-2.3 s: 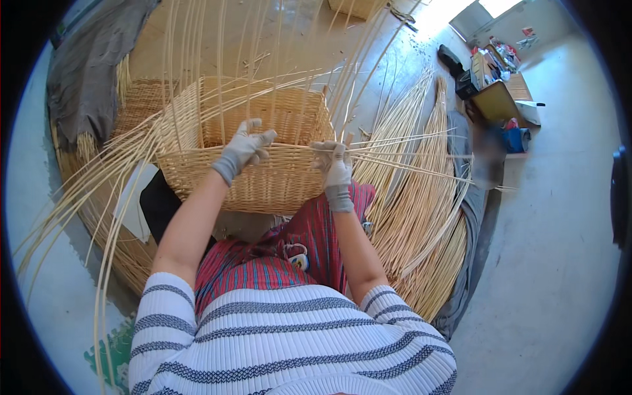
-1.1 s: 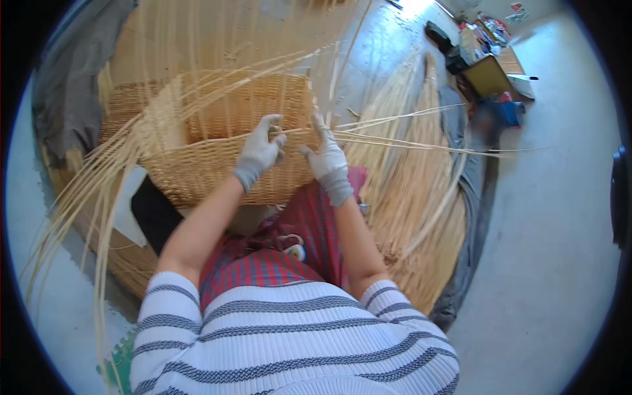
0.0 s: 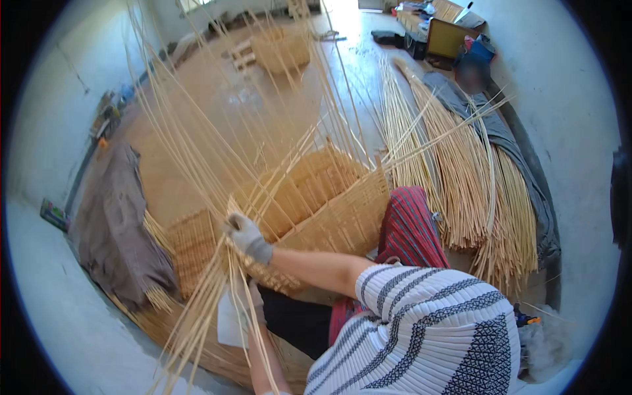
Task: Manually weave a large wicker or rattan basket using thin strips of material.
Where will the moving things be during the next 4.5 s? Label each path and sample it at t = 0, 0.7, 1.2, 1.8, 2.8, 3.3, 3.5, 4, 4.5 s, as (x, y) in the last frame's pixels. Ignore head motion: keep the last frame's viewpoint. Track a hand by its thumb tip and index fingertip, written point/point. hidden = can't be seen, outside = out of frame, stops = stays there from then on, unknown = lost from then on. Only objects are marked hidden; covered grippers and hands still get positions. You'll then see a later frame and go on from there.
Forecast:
left hand: (256, 284)/(238, 271) (251, 278)/(239, 269) (265, 248)/(252, 241) (274, 232)/(269, 236) (301, 214)/(303, 224) (304, 205)/(299, 214) (304, 202)/(300, 212) (329, 201)/(327, 204) (329, 184)/(321, 183)
right hand: (222, 224)/(225, 215) (253, 216)/(251, 226) (318, 222)/(315, 220) (320, 209)/(314, 209) (315, 207)/(304, 179) (345, 192)/(337, 191) (345, 202)/(336, 196) (350, 161)/(351, 146) (403, 155)/(403, 151)

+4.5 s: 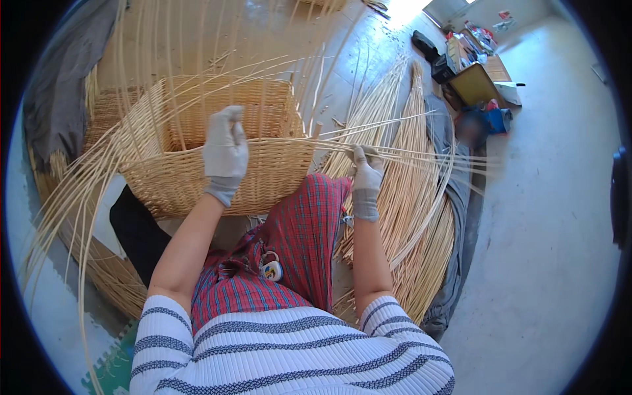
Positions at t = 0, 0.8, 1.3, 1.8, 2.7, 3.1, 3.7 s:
large unfinished wicker basket: (212, 148) (216, 142) (221, 137) (196, 153) (212, 159) stops
left hand: (256, 123)/(249, 118) (295, 160)/(307, 126) (261, 118)/(264, 120) (201, 216)/(207, 204) (190, 211)/(194, 213) (93, 190)/(100, 191) (103, 186)/(101, 178)
right hand: (357, 147)/(359, 143) (373, 131)/(376, 121) (305, 138)/(315, 129) (275, 133)/(294, 113) (302, 141)/(329, 121) (93, 248)/(73, 230) (99, 186)/(107, 183)

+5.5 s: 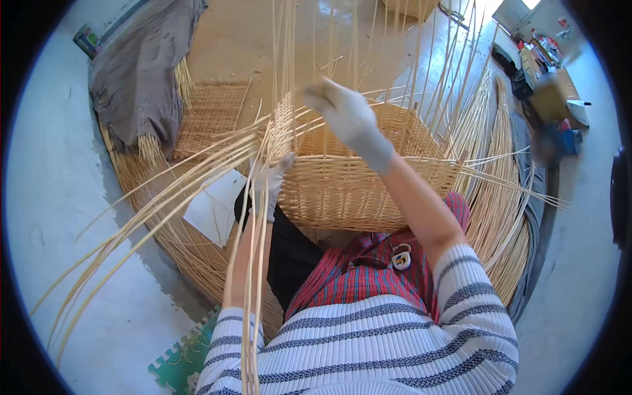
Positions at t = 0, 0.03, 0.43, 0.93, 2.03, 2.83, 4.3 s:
large unfinished wicker basket: (360, 166) (356, 166) (359, 168) (367, 167) (362, 176) (387, 175) (374, 188)
left hand: (290, 158)/(265, 140) (284, 158)/(265, 142) (283, 156)/(269, 144) (302, 174)/(293, 163) (368, 151)/(356, 145) (420, 165)/(415, 160) (263, 186)/(253, 171)
right hand: (305, 107)/(301, 96) (288, 91)/(285, 82) (304, 78)/(321, 47) (385, 157)/(384, 152) (428, 172)/(427, 169) (466, 133)/(480, 115) (349, 161)/(340, 150)

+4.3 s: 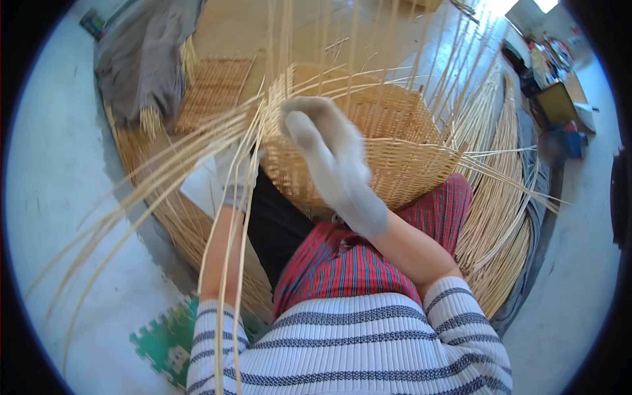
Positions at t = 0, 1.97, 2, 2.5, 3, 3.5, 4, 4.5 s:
left hand: (258, 154)/(248, 139) (283, 147)/(274, 121) (287, 146)/(277, 118) (301, 124)/(296, 136) (309, 116)/(290, 121) (353, 126)/(342, 139) (363, 98)/(353, 91) (401, 136)/(385, 135)
right hand: (334, 113)/(327, 106) (368, 151)/(365, 148) (372, 143)/(371, 140) (330, 67)/(335, 41) (400, 136)/(397, 136) (405, 95)/(417, 74) (441, 148)/(438, 146) (470, 150)/(474, 136)

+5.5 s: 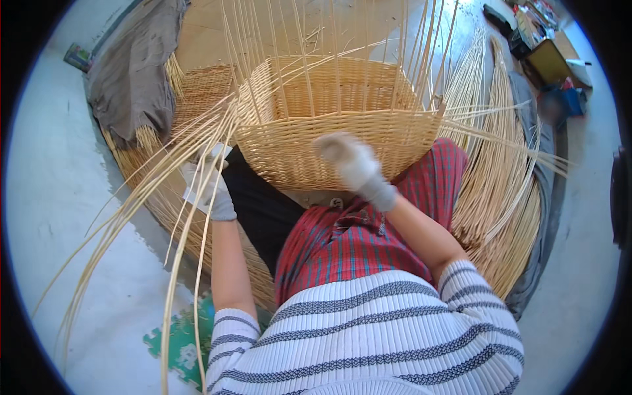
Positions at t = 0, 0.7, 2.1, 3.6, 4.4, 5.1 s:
large unfinished wicker basket: (338, 123) (338, 123) (324, 119) (333, 120) stops
left hand: (211, 149)/(206, 145) (170, 138)/(174, 125) (251, 125)/(254, 122) (347, 106)/(342, 120) (390, 108)/(383, 113) (220, 138)/(214, 129)
right hand: (337, 159)/(324, 149) (297, 161)/(300, 168) (346, 98)/(344, 88) (366, 63)/(368, 28) (443, 126)/(450, 110) (235, 210)/(207, 194)

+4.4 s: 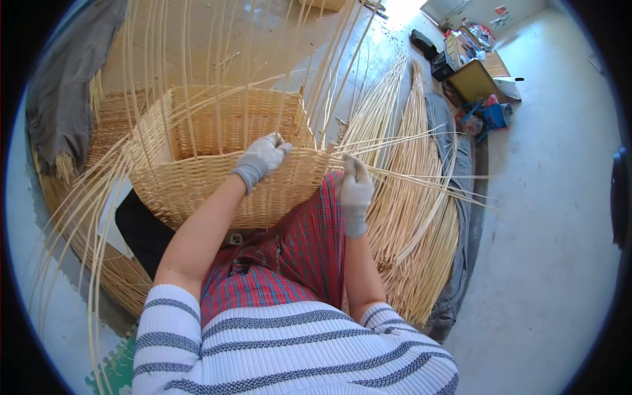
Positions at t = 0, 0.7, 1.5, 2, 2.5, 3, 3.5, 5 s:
left hand: (289, 143)/(282, 149) (126, 178)/(122, 167) (172, 182)/(165, 144) (217, 180)/(220, 146) (249, 175)/(261, 144) (300, 155)/(320, 137) (298, 158)/(295, 138) (94, 187)/(103, 174)
right hand: (341, 161)/(351, 143) (137, 258)/(111, 243) (184, 81)/(171, 58) (235, 99)/(235, 69) (287, 102)/(291, 75) (381, 109)/(384, 100) (320, 146)/(344, 113) (237, 127)/(225, 138)

